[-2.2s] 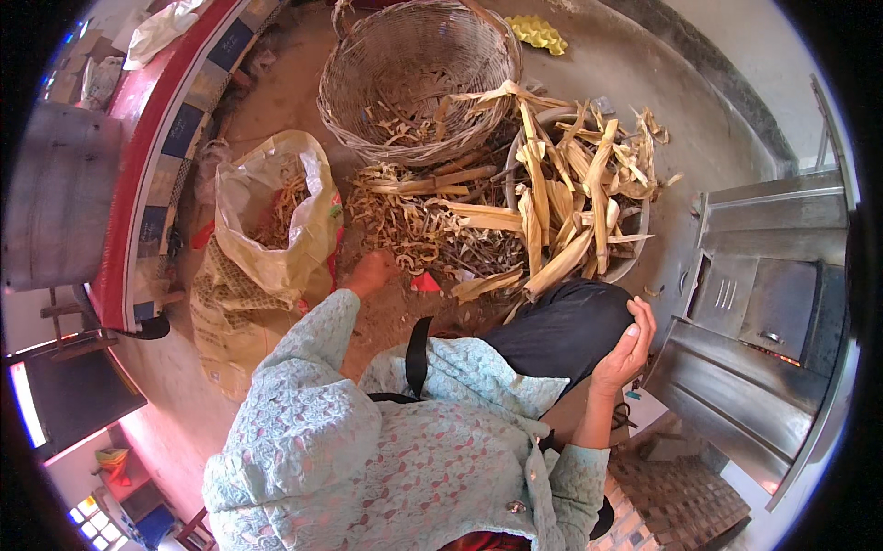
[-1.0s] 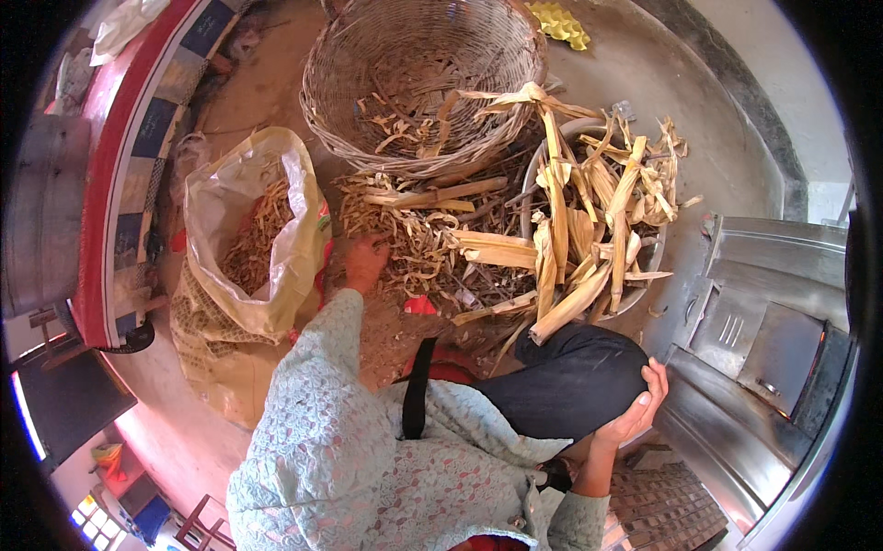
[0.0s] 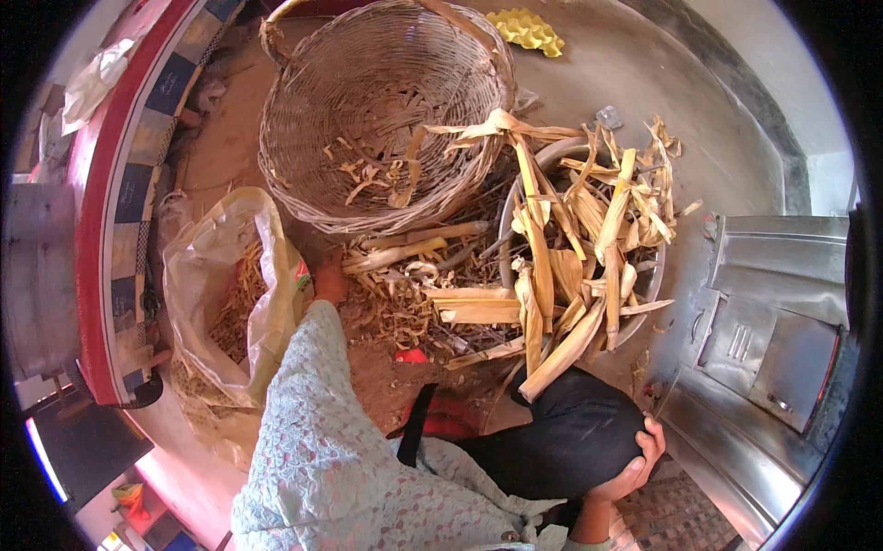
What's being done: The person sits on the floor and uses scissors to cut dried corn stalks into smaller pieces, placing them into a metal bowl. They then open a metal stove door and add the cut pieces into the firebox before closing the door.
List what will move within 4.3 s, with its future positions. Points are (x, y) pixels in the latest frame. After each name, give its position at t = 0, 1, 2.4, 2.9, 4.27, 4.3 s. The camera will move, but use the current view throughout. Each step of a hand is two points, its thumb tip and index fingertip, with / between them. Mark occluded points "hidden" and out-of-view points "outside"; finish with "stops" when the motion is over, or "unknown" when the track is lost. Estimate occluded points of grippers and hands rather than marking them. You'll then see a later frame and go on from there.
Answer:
handful of dried husk scraps: (352, 275) (359, 307) (396, 271) (388, 266) (741, 480) (745, 481)
left hand: (347, 281)/(341, 247) (359, 308)/(358, 303) (401, 285)/(399, 267) (407, 264)/(407, 243) (700, 406)/(708, 376) (705, 408)/(715, 376)
right hand: (640, 460)/(636, 438) (641, 443)/(641, 416) (643, 435)/(644, 410) (648, 429)/(648, 403) (649, 399)/(696, 372) (654, 390)/(703, 364)

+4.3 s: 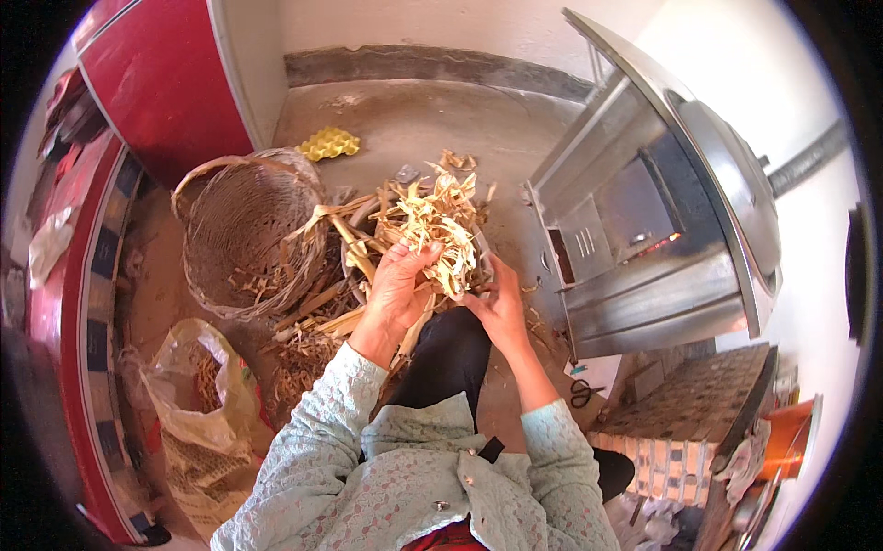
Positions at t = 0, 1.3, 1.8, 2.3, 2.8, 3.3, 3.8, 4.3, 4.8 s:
handful of dried husk scraps: (439, 231) (547, 266) (519, 244) (522, 243) (527, 249) (536, 254) stops
thin branching twig: (472, 292) (544, 312) (551, 307) (555, 313) (560, 318) (553, 315) (548, 297) (542, 291) (540, 304)
left hand: (436, 245)/(434, 231) (553, 280)/(554, 274) (534, 259)/(526, 250) (536, 259)/(531, 251) (543, 266)/(540, 260) (549, 275)/(545, 262) (553, 279)/(550, 271) (548, 286)/(548, 269) (547, 286)/(545, 271)
right hand: (472, 290)/(495, 255) (541, 322)/(550, 319) (550, 329)/(562, 316) (587, 331)/(579, 315) (591, 316)/(579, 309) (564, 307)/(554, 305) (545, 314)/(545, 303) (535, 312)/(538, 302) (622, 266)/(635, 259)

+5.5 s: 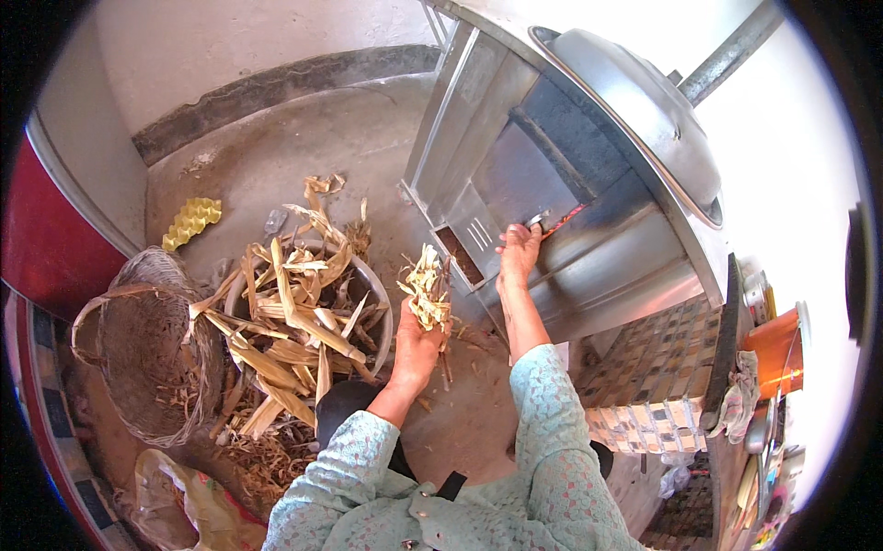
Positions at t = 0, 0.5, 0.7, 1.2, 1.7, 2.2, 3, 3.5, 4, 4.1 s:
handful of dried husk scraps: (429, 291) (427, 292) (419, 290) (419, 243) (537, 170) hidden hidden hidden hidden hidden
thin branching twig: (446, 344) (444, 345) (438, 348) (424, 313) hidden hidden hidden hidden hidden hidden
metal stove door: (524, 183) (509, 186) (471, 190) (435, 139) (435, 139) (435, 139) (498, 182) (529, 186) stops
left hand: (446, 324)/(432, 295) (442, 326)/(432, 298) (436, 323)/(429, 296) (434, 280)/(429, 254) (556, 181)/(550, 159) (423, 333)/(425, 325) (484, 213)/(485, 212) (529, 242)/(524, 234) (358, 395)/(363, 387) (349, 402)/(356, 390)
right hand: (512, 228)/(532, 222) (468, 229)/(496, 221) (449, 260)/(452, 238) (552, 484)/(568, 458) (561, 483)/(566, 465) (566, 487)/(568, 476) (565, 486)/(569, 478) (563, 494)/(570, 479) (580, 484)/(601, 468) (579, 485)/(601, 469)

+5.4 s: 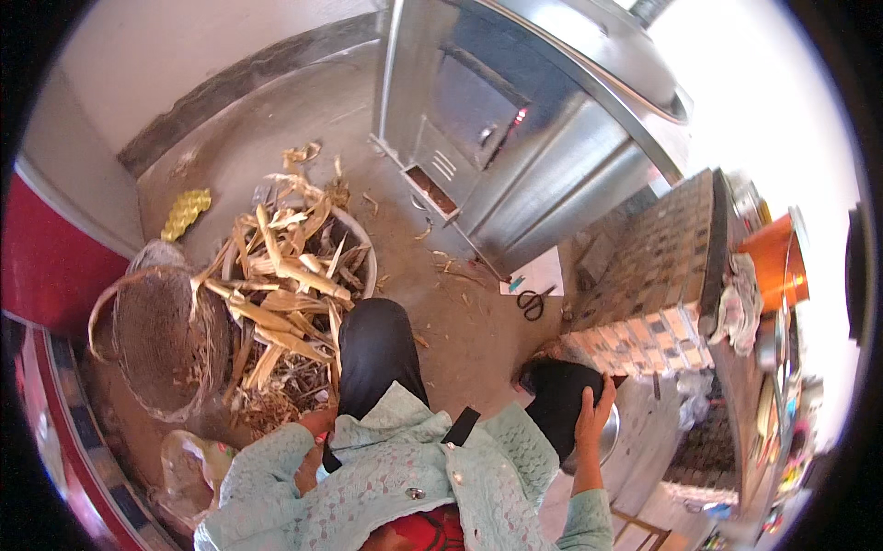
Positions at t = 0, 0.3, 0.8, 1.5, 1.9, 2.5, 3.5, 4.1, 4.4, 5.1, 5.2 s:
bunch of wooden sticks: hidden hidden hidden hidden hidden (247, 335) (195, 314) (239, 294) (258, 249) (326, 222) (320, 222)
left hand: (339, 428)/(340, 414) (351, 427)/(352, 413) (373, 415)/(375, 403) (353, 415)/(354, 410) (281, 398)/(282, 398) (253, 343)/(237, 340) (210, 322)/(206, 329) (254, 304)/(248, 309) (267, 265)/(260, 269) (330, 242)/(328, 240) (324, 244)/(321, 241)
right hand: (590, 389)/(606, 375) (594, 387)/(609, 372) (599, 383)/(613, 369) (604, 381)/(618, 369) (603, 378)/(618, 364) (601, 377)/(615, 364) (599, 380)/(613, 365) (599, 377)/(614, 366) (599, 381)/(615, 369) stops

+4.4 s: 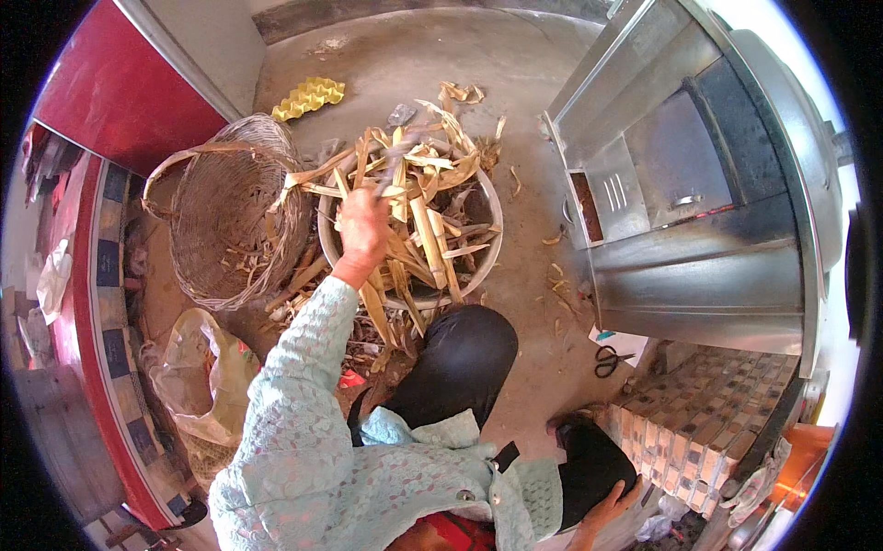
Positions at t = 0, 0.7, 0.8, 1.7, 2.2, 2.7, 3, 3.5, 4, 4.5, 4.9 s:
bunch of wooden sticks: (384, 179) (464, 180) (458, 177) (419, 177) (450, 224) (455, 231) (451, 234) (460, 225) (454, 219) (410, 123) (440, 112)
left hand: (386, 202)/(376, 202) (459, 202)/(457, 199) (451, 202)/(448, 196) (393, 201)/(379, 191) (431, 242)/(424, 232) (436, 240)/(428, 241) (432, 244)/(425, 232) (443, 239)/(427, 230) (437, 237)/(427, 227) (428, 150)/(436, 150) (465, 136)/(484, 131)
right hand: (625, 481)/(641, 475) (623, 482)/(638, 478) (622, 482)/(638, 478) (619, 487)/(635, 481) (620, 488)/(635, 483) (619, 487)/(636, 481) (619, 487)/(635, 482) (620, 485)/(635, 480) (619, 487)/(635, 481) (617, 477)/(638, 471) (587, 366)/(609, 338)

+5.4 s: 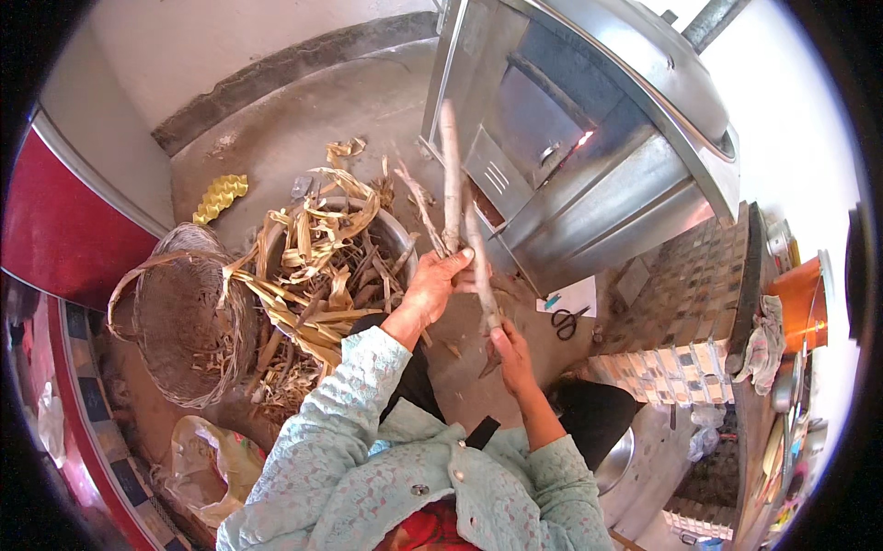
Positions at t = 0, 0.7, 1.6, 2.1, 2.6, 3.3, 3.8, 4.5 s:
metal stove door: (533, 127) (533, 127) (533, 127) (533, 127) (536, 121) (498, 122) (485, 120) (480, 120)
bunch of wooden sticks: (458, 234) (515, 256) (532, 281) (540, 302) (547, 304) (537, 247) (545, 170) (571, 126)
left hand: (469, 252)/(478, 254) (497, 308)/(477, 295) (502, 347)/(490, 325) (519, 195)/(512, 184) (548, 169)/(540, 161) (473, 154)/(469, 150) (462, 146)/(460, 139) (459, 146)/(458, 139)
right hand: (495, 330)/(487, 320) (502, 298)/(510, 275) (514, 314)/(524, 293) (523, 337)/(532, 319) (530, 346)/(540, 328) (523, 285)/(531, 271) (531, 179)/(536, 176) (565, 115)/(590, 119)

